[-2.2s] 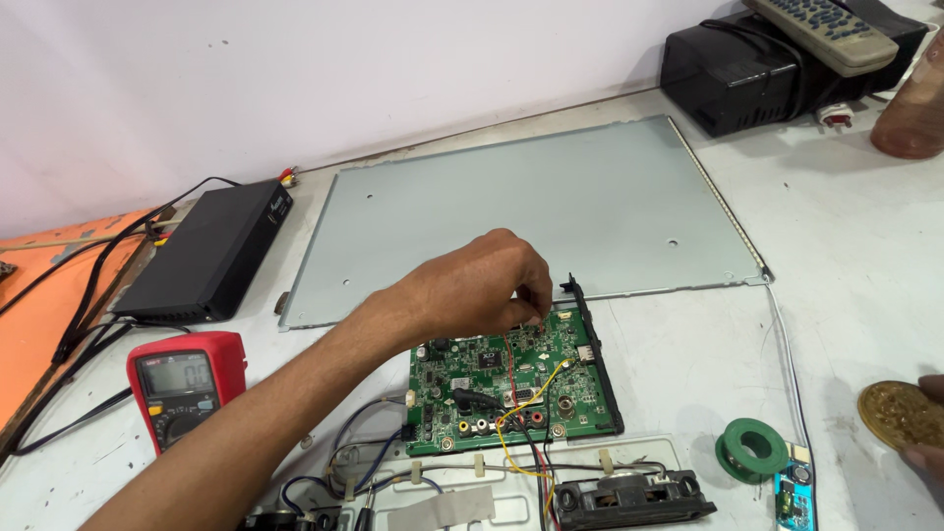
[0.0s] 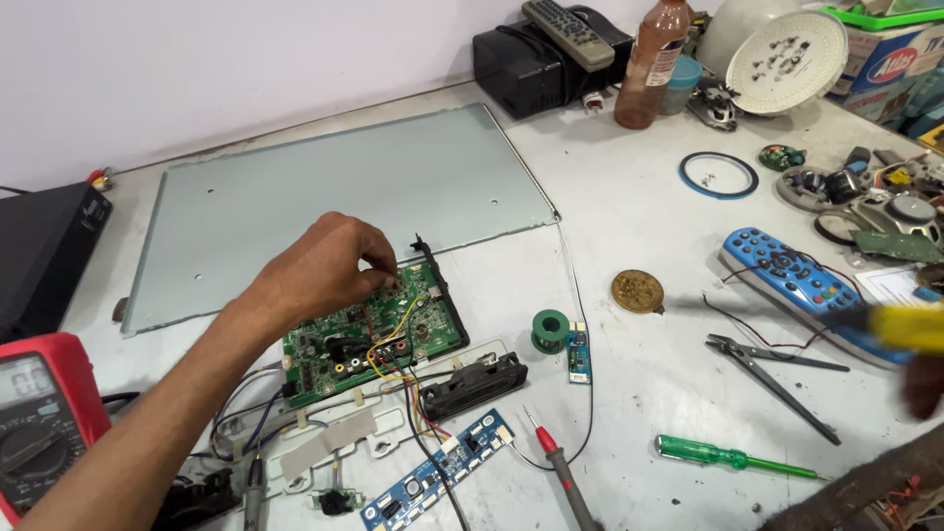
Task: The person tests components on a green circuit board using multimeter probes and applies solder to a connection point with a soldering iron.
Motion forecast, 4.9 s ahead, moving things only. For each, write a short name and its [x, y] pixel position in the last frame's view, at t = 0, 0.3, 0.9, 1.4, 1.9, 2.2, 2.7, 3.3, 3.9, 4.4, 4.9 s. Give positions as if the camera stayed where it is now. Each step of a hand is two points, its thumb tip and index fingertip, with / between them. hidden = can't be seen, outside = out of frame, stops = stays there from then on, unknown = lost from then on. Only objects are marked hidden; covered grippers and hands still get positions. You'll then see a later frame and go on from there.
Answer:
yellow soldering iron: hidden [734, 349] [689, 341] [687, 340] [628, 267] [596, 228] [576, 256] [546, 265] [544, 269] [534, 275] [528, 276]

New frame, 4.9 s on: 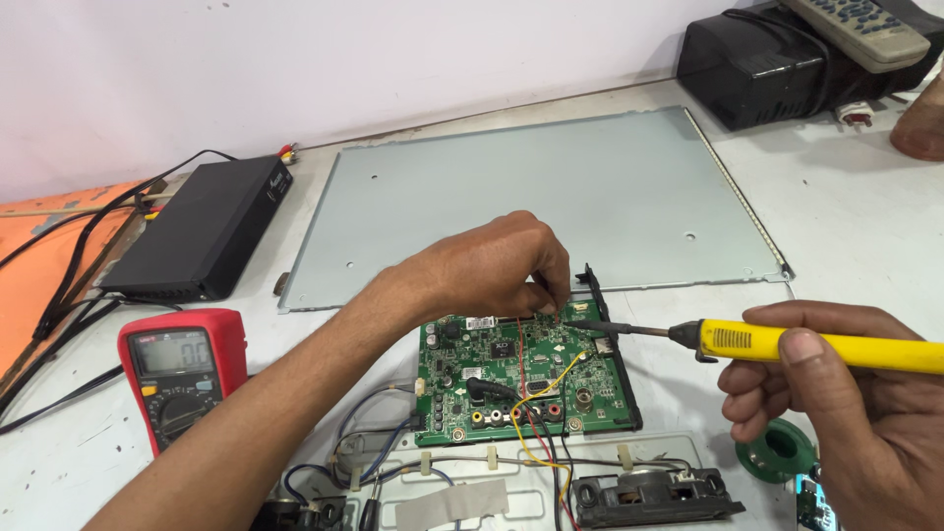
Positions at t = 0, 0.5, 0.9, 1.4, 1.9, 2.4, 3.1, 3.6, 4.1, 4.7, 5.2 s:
yellow soldering iron: [745, 341] [736, 342] [729, 340] [731, 341] [726, 342] [719, 346] [733, 345] [729, 346] stops
right hand: [807, 333]/[765, 320] [796, 334]/[754, 323] [787, 333]/[749, 322] [789, 335]/[751, 323] [780, 335]/[745, 324] [771, 346]/[739, 329] [795, 337]/[758, 325] [786, 338]/[752, 326] stops

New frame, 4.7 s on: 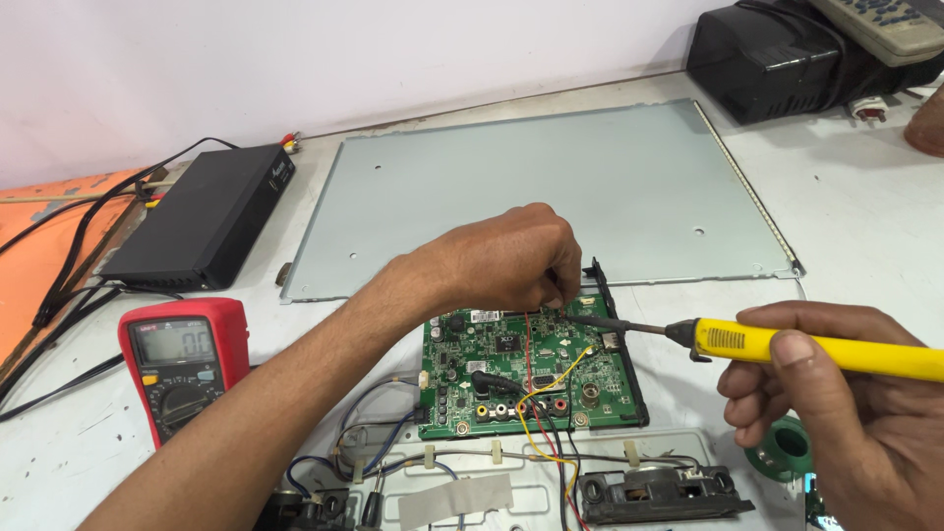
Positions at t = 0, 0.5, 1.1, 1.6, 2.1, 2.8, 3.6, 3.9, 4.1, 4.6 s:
yellow soldering iron: [737, 341] [737, 342] [734, 341] [717, 347] [695, 348] [688, 355] [745, 337] [737, 341] [738, 342] [755, 323]
right hand: [799, 336]/[762, 320] [798, 337]/[760, 322] [793, 335]/[758, 322] [772, 350]/[738, 330] [735, 360]/[707, 330] [727, 368]/[704, 337] [804, 331]/[779, 313] [799, 334]/[765, 318] [799, 334]/[765, 318] [821, 314]/[780, 301]

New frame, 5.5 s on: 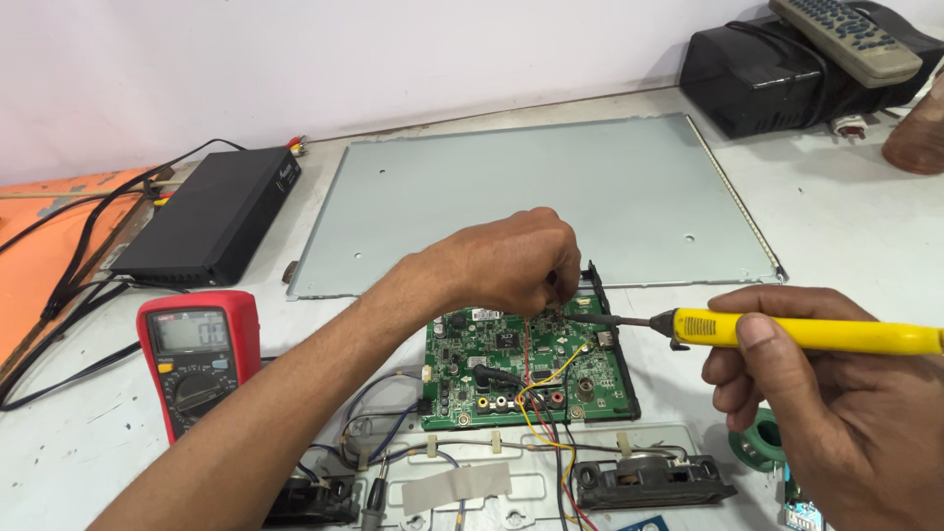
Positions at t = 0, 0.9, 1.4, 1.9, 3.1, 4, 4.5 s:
yellow soldering iron: [711, 327] [704, 330] [697, 333] [686, 346] [716, 336] [772, 320] [811, 290]
left hand: [530, 290]/[560, 300] [532, 291]/[560, 300] [545, 296]/[564, 302] [542, 292]/[562, 301] [540, 293]/[562, 301] [544, 296]/[561, 306] [574, 286]/[580, 282]
right hand: [756, 317]/[725, 309] [747, 320]/[718, 311] [740, 323]/[707, 315] [727, 349]/[696, 332] [771, 340]/[741, 316] [828, 302]/[795, 293] [895, 275]/[842, 270]

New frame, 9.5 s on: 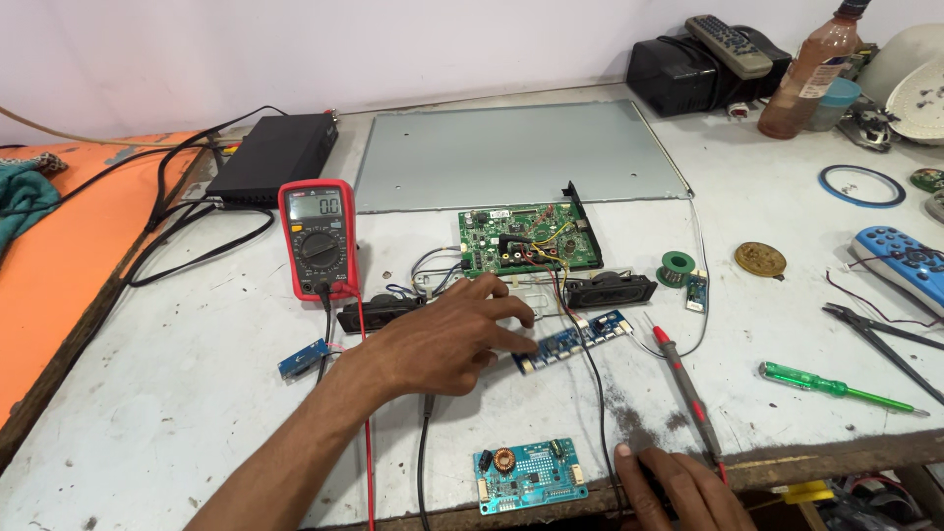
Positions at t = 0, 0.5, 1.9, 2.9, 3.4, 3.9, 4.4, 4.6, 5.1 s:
left hand: [485, 362]/[529, 356] [468, 298]/[517, 278] [425, 252]/[450, 233] [475, 349]/[497, 334] [477, 349]/[495, 337] [481, 342]/[493, 340] [483, 340]/[493, 338] [482, 338]/[493, 337] [472, 346]/[484, 342]
right hand: [621, 515]/[621, 457] [621, 509]/[617, 456] [633, 489]/[619, 454] [637, 489]/[620, 453] [638, 490]/[620, 453] [638, 488]/[619, 454] [635, 488]/[618, 450] [635, 487]/[620, 451] [631, 480]/[617, 456]

